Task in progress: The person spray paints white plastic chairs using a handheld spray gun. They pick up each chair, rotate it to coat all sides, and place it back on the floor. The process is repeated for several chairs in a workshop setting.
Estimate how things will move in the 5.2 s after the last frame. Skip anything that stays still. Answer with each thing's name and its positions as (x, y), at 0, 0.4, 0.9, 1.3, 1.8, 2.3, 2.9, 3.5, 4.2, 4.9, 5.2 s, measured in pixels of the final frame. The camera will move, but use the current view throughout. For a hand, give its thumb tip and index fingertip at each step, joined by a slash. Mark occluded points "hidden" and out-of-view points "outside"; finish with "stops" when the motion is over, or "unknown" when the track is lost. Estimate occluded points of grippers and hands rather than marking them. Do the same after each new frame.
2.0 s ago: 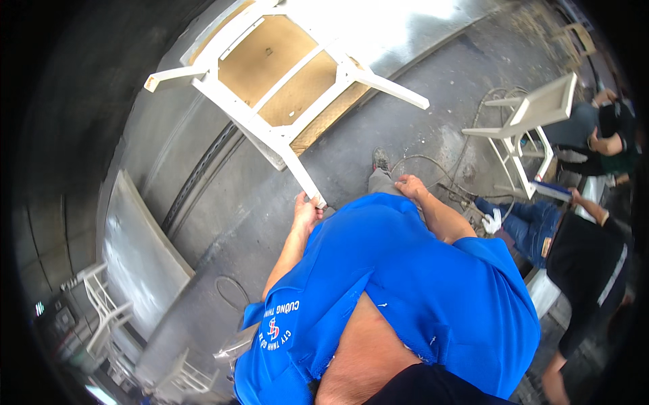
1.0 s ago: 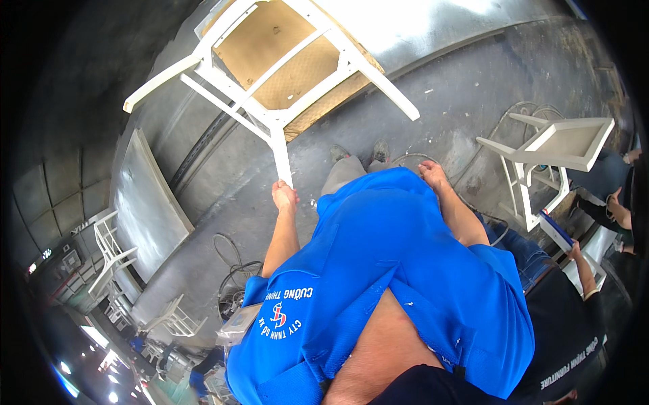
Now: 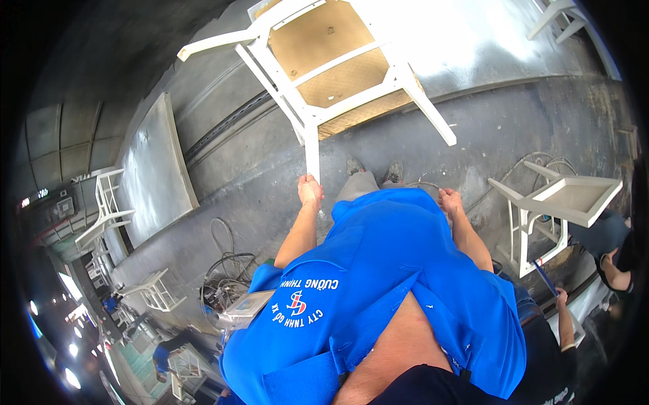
white chair with mesh back: (319, 69) (325, 63) (331, 64) (335, 61) (338, 59) (342, 58) (349, 48) (343, 35) (347, 26) (353, 1) outside
left hand: (308, 174)/(312, 176) (316, 171)/(315, 174) (327, 175)/(319, 173) (330, 174)/(322, 171) (334, 173)/(324, 168) (341, 171)/(331, 167) (354, 168)/(343, 164) (349, 174)/(337, 170) (293, 117)/(295, 121) outside outside
right hand: (439, 189)/(439, 190) (438, 181)/(439, 182) (441, 182)/(443, 183) (440, 182)/(441, 184) (441, 183)/(441, 185) (439, 186)/(441, 188) (434, 9)/outside outside (495, 67)/(489, 29) (510, 142)/(505, 115) (496, 96)/(498, 76)

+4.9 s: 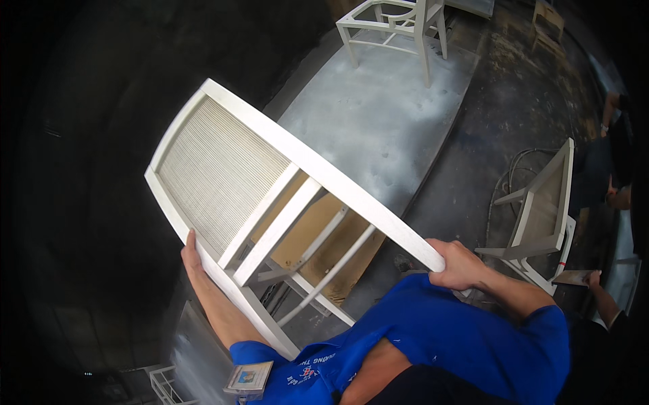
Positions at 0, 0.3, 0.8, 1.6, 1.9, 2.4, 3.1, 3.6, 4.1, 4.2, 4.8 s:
white chair with mesh back: (269, 223) (273, 180) (361, 125) (311, 193) stops
brown cardboard sheet: (319, 241) (319, 241) (319, 241) (319, 241) (315, 250) (306, 261) (240, 352) (226, 386) (221, 391) (220, 392) (211, 395)
left hand: (190, 229)/(197, 232) (161, 212)/(166, 205) (313, 163)/(295, 166) (372, 307)/(373, 317) (354, 308)/(364, 314) (320, 321)/(321, 315) (256, 404)/(259, 402) outside outside outside outside
right hand: (433, 274)/(422, 249) (419, 217)/(411, 197) (395, 226)/(399, 214) (487, 279)/(492, 269) (481, 267)/(486, 255) (404, 275)/(410, 268) (284, 338)/(285, 338) (239, 378)/(243, 380) (236, 387)/(241, 387) (235, 389)/(240, 390) (229, 398)/(233, 400)

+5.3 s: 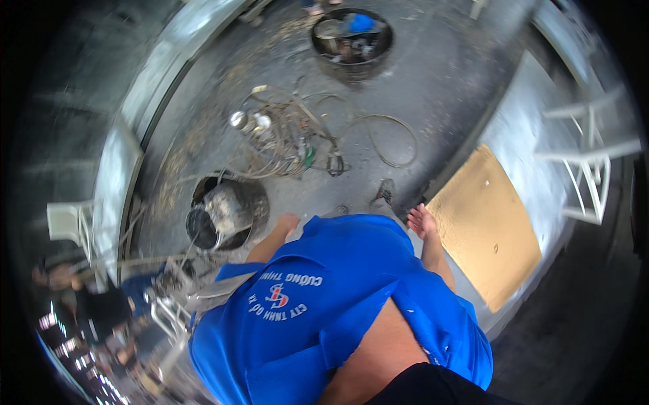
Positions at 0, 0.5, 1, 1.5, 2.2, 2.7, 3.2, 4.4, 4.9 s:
spray gun with hose: (309, 137) (309, 137) (300, 146) (303, 138) (318, 157) (418, 204) (445, 206) (489, 244) (576, 197)
left hand: (300, 223)/(296, 223) (294, 165)/(290, 165) (316, 144)/(306, 147) (312, 137)/(305, 145) (320, 149)/(315, 158) (413, 179)/(415, 188) (433, 183)/(430, 197) (417, 161)/(416, 165) (518, 143)/(518, 153)
right hand: (422, 204)/(417, 207) (395, 164)/(396, 161) (324, 137)/(336, 121) (318, 118)/(315, 122) (329, 121)/(328, 145) (420, 178)/(422, 222) (439, 187)/(445, 208) (480, 249)/(477, 274) (572, 202)/(564, 244)

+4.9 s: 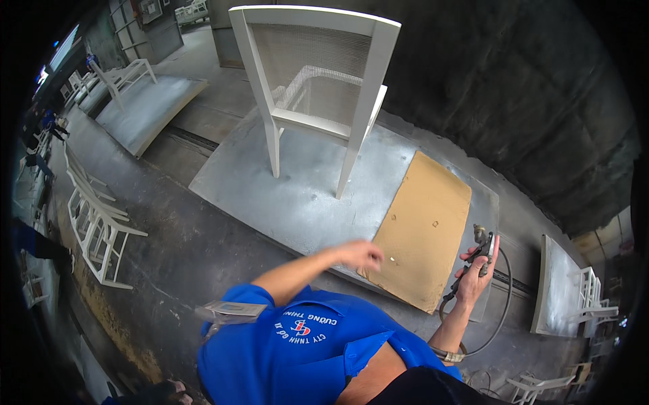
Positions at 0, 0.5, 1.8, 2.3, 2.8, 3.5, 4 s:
spray gun with hose: (483, 249) (583, 148) (363, 118) (354, 111) (358, 103) (354, 106) (393, 114)
white chair with mesh back: (319, 111) (330, 95) (305, 123) (301, 124) (300, 125) (299, 130) (294, 130)
left hand: (379, 269)/(383, 260) (378, 37)/(360, 19) (287, 43)/(265, 20) (282, 43)/(261, 18) (281, 39)/(261, 17) (272, 25)/(257, 13) (246, 18)/(236, 15)
right hand: (487, 254)/(498, 236) (596, 158)/(591, 140) (350, 116)/(365, 107) (341, 109)/(356, 102) (352, 101)/(360, 92) (350, 103)/(350, 98) (391, 116)/(398, 106)

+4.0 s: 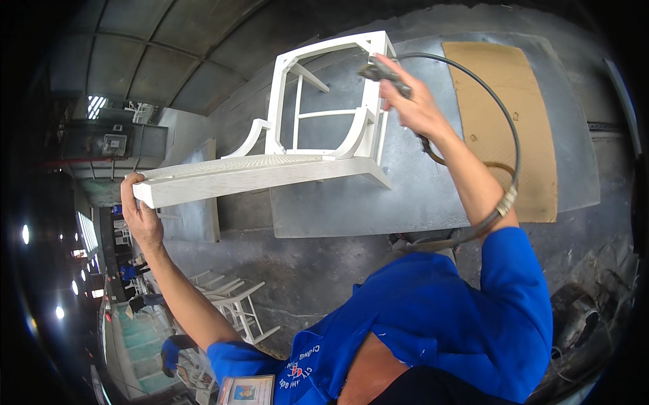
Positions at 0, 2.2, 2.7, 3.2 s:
spray gun with hose: (381, 74) (303, 175) (288, 175) (340, 248)
right hand: (382, 83)/(380, 56) (286, 183)/(298, 156) (271, 183)/(283, 154) (327, 259)/(345, 235)

